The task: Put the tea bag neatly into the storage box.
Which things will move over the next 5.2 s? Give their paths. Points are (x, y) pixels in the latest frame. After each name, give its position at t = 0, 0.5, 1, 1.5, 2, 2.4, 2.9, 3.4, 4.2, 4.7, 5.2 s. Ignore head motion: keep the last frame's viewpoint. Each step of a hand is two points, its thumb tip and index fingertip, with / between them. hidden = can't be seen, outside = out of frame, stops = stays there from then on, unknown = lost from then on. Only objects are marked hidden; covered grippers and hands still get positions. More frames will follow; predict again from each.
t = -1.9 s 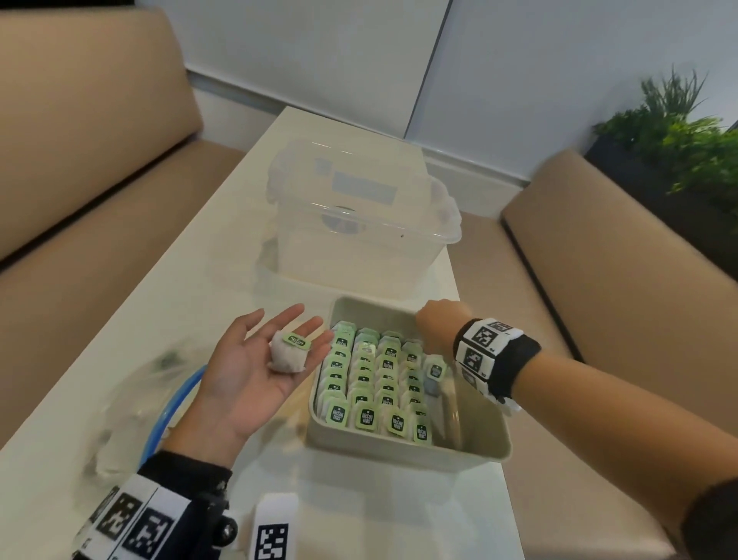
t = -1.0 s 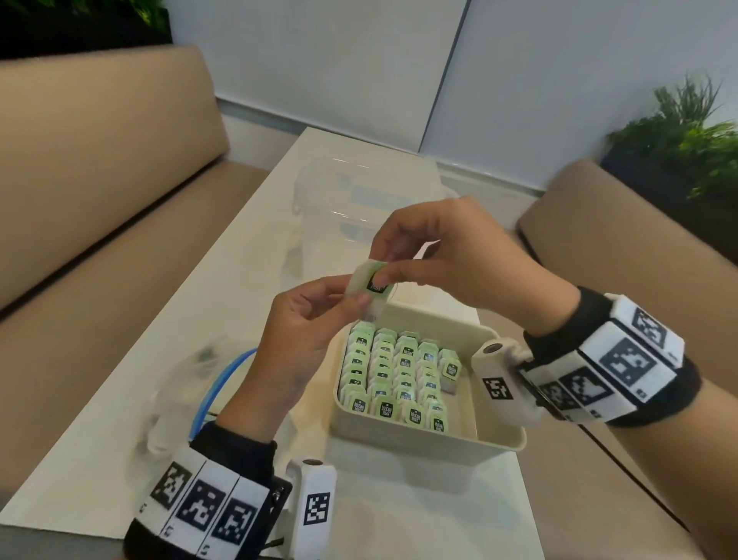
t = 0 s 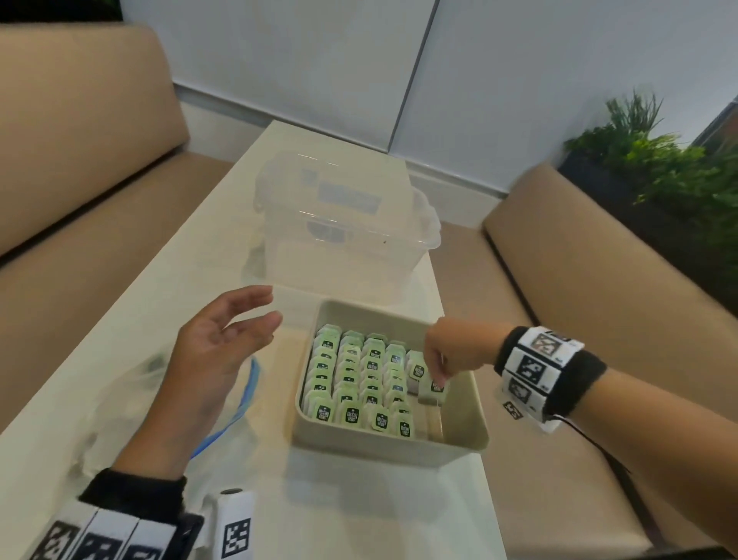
tea bag with green tag: (432, 389) (420, 383) stops
clear bag with blue zipper: (144, 410) (144, 410) (144, 410) (103, 458) (90, 454) (82, 463) (93, 467) (89, 462) (94, 437) (73, 445) (98, 432)
bunch of tea bags: hidden hidden hidden (102, 456) (123, 426) (120, 414) (127, 421) (129, 420) (132, 401) (161, 408) (174, 408)
left hand: (275, 322)/(274, 292) (255, 304)/(263, 290) (186, 279)/(199, 275) (58, 406)/(74, 390) (62, 473)/(73, 457) (46, 445)/(66, 442) (47, 444)/(65, 437) (32, 450)/(71, 420) (69, 429)/(88, 420) (57, 429)/(81, 412) (59, 430)/(88, 415)
right hand: (444, 368)/(437, 380) (436, 365)/(425, 369) (392, 337)/(393, 343) (169, 425)/(170, 437) (130, 420)/(129, 435) (125, 437)/(114, 454) (110, 461)/(105, 466) (127, 452)/(136, 462) (123, 435)/(124, 407) (130, 408)/(149, 405) (163, 414)/(167, 403)

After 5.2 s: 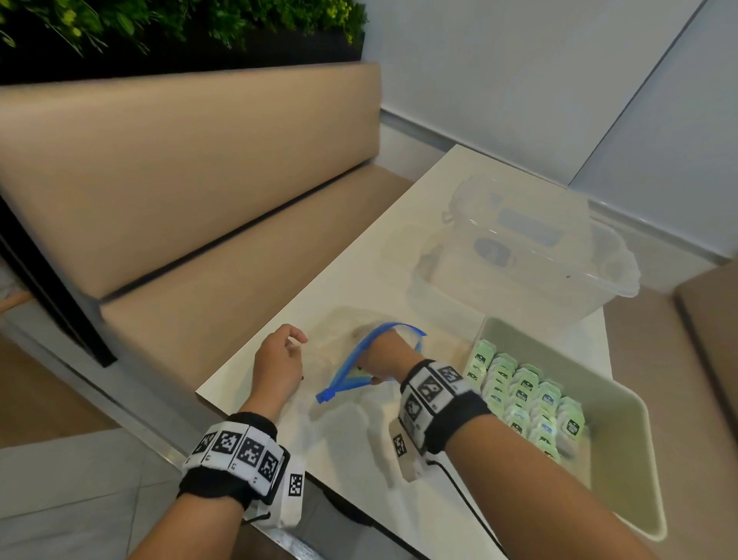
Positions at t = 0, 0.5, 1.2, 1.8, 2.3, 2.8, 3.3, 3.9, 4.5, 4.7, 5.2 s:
clear bag with blue zipper: (346, 352) (343, 356) (329, 363) (336, 351) stops
bunch of tea bags: (363, 360) (354, 354) (362, 369) (428, 342) (451, 319) (451, 325) (454, 321) (437, 304) (434, 322) (442, 327) (449, 331)
tea bag with green tag: hidden hidden hidden hidden hidden hidden hidden hidden (463, 298) (479, 303) (567, 333)
left hand: (286, 347)/(304, 344) (285, 348)/(303, 345) (272, 349)/(292, 341) (295, 339)/(298, 334) (456, 271)/(470, 282) (439, 294)/(476, 296) (430, 292)/(460, 289) (411, 284)/(435, 278) (420, 288)/(439, 284) (429, 294)/(448, 288) (429, 301)/(451, 296)
right hand: (354, 362)/(354, 356) (346, 371)/(355, 355) (347, 371)/(351, 367) (417, 324)/(421, 325) (429, 299)/(427, 283) (471, 286)/(455, 267) (548, 290)/(482, 266) (421, 325)/(441, 320) (472, 289)/(467, 272) (489, 285)/(484, 294) (573, 316)/(569, 324)

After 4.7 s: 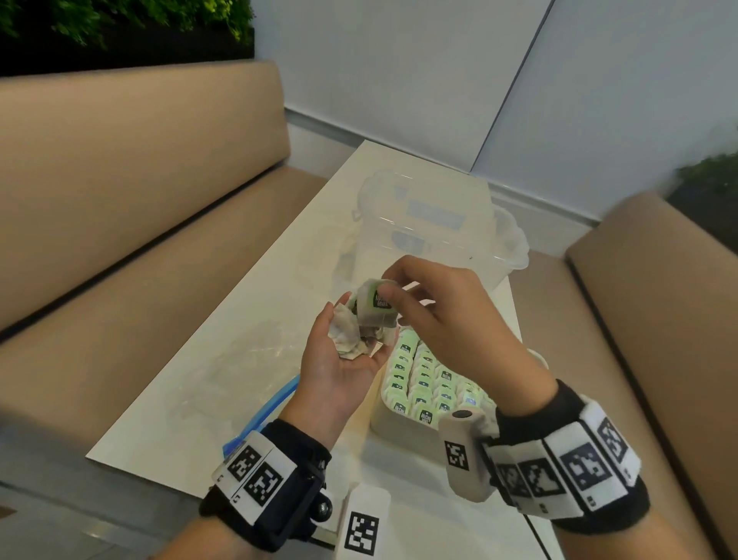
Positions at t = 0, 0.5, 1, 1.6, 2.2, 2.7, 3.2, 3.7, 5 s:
bunch of tea bags: (354, 330) (360, 332) (345, 334) (343, 330) (356, 326) (386, 336) (387, 354) (368, 344) (364, 340)
tea bag with green tag: (376, 304) (459, 319) (516, 371) (499, 419) (494, 417) (498, 414) (503, 410) (510, 405) hidden
tea bag with green tag: hidden hidden hidden hidden hidden (394, 310) (425, 279) (513, 331) (501, 423)
left hand: (337, 299)/(358, 289) (339, 305)/(360, 296) (334, 314)/(345, 294) (330, 310)/(341, 293) (343, 306)/(353, 288) (367, 308)/(389, 301) (372, 322)/(392, 310) (357, 324)/(371, 299) (353, 318)/(366, 301)
right hand: (383, 284)/(381, 294) (462, 302)/(460, 309) (526, 372)/(518, 358) (522, 404)/(512, 415) (511, 391)/(493, 397) (401, 306)/(384, 288) (425, 276)/(430, 274) (509, 329)/(518, 326) (517, 406)/(494, 409)

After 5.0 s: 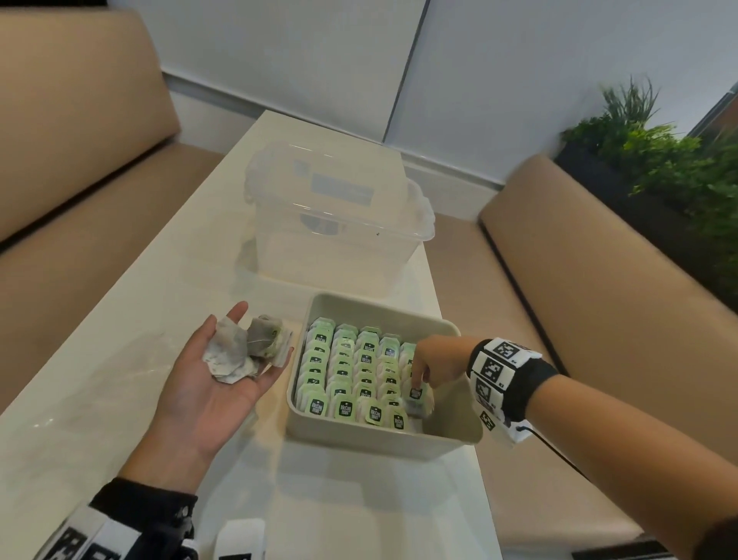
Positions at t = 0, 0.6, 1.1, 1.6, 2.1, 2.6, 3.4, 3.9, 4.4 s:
bunch of tea bags: (247, 348) (281, 353) (274, 368) (285, 371) (273, 358) (276, 358) (266, 339) (246, 342) (238, 345)
tea bag with green tag: hidden (290, 345) (305, 360) (293, 356) (289, 336) (294, 337) (319, 332) (375, 330) (443, 313)
tea bag with green tag: hidden hidden hidden hidden hidden hidden (299, 318) (282, 325) (275, 323)
left hand: (221, 326)/(250, 299) (260, 319)/(283, 304) (266, 325)/(302, 321) (296, 339)/(323, 335) (279, 317)/(307, 315) (285, 314)/(317, 320) (291, 327)/(292, 303) (269, 328)/(275, 307) (264, 335)/(263, 299)
right hand: (432, 378)/(412, 384) (286, 353)/(295, 332) (313, 342)/(304, 312) (292, 341)/(281, 315) (297, 325)/(306, 299) (305, 320)/(312, 295) (325, 336)/(335, 278) (375, 319)/(375, 285) (450, 306)/(441, 288)

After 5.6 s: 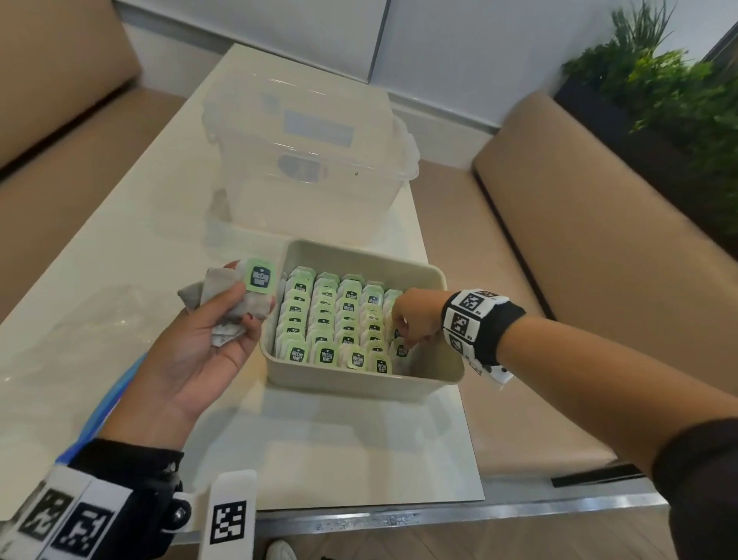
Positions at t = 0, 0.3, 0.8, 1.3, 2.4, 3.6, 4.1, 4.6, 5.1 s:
bunch of tea bags: (219, 305) (245, 304) (227, 310) (206, 311) (254, 306) (275, 319) (287, 320) (283, 257) (269, 247)
tea bag with green tag: (258, 285) (284, 288) (332, 277) (414, 357) hidden hidden hidden hidden hidden
tea bag with green tag: hidden hidden hidden hidden hidden (310, 316) (317, 294) (325, 258) (336, 217)
left hand: (236, 292)/(243, 261) (279, 283)/(280, 269) (232, 287)/(248, 279) (211, 298)/(232, 274) (261, 286)/(286, 278) (292, 290)/(325, 288) (294, 285)/(327, 291) (333, 249)/(343, 240) (293, 209)/(323, 217)
right hand: (404, 346)/(411, 336) (324, 277)/(332, 277) (334, 266)/(333, 252) (410, 356)/(401, 345) (267, 299)/(253, 258) (303, 299)/(302, 273) (316, 264)/(321, 266) (303, 223)/(304, 199) (323, 181)/(318, 180)

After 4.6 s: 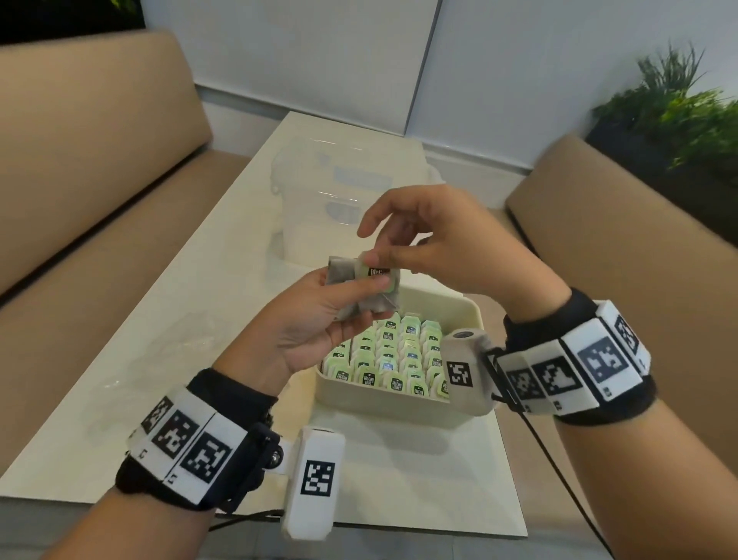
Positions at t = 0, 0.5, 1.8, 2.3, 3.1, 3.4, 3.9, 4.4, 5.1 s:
bunch of tea bags: (344, 284) (333, 276) (260, 308) (257, 314) (246, 318) (248, 316) (246, 314) (269, 322) (309, 310)
tea bag with green tag: (378, 284) (388, 252) (448, 374) (443, 392) stops
tea bag with green tag: hidden hidden hidden hidden hidden hidden hidden (281, 314) (337, 279)
left hand: (384, 277)/(390, 271) (353, 246)/(375, 253) (285, 302)/(281, 288) (275, 309)/(280, 294) (263, 309)/(270, 294) (267, 307)/(272, 295) (266, 306)/(270, 293) (261, 308)/(297, 298) (315, 280)/(343, 277)
right hand: (361, 257)/(361, 238) (377, 225)/(374, 224) (447, 362)/(436, 361) (444, 383)/(441, 379) (478, 385)/(477, 383) (462, 389)/(453, 395) (459, 376)/(463, 373) (467, 377)/(467, 374) (348, 283)/(357, 279)

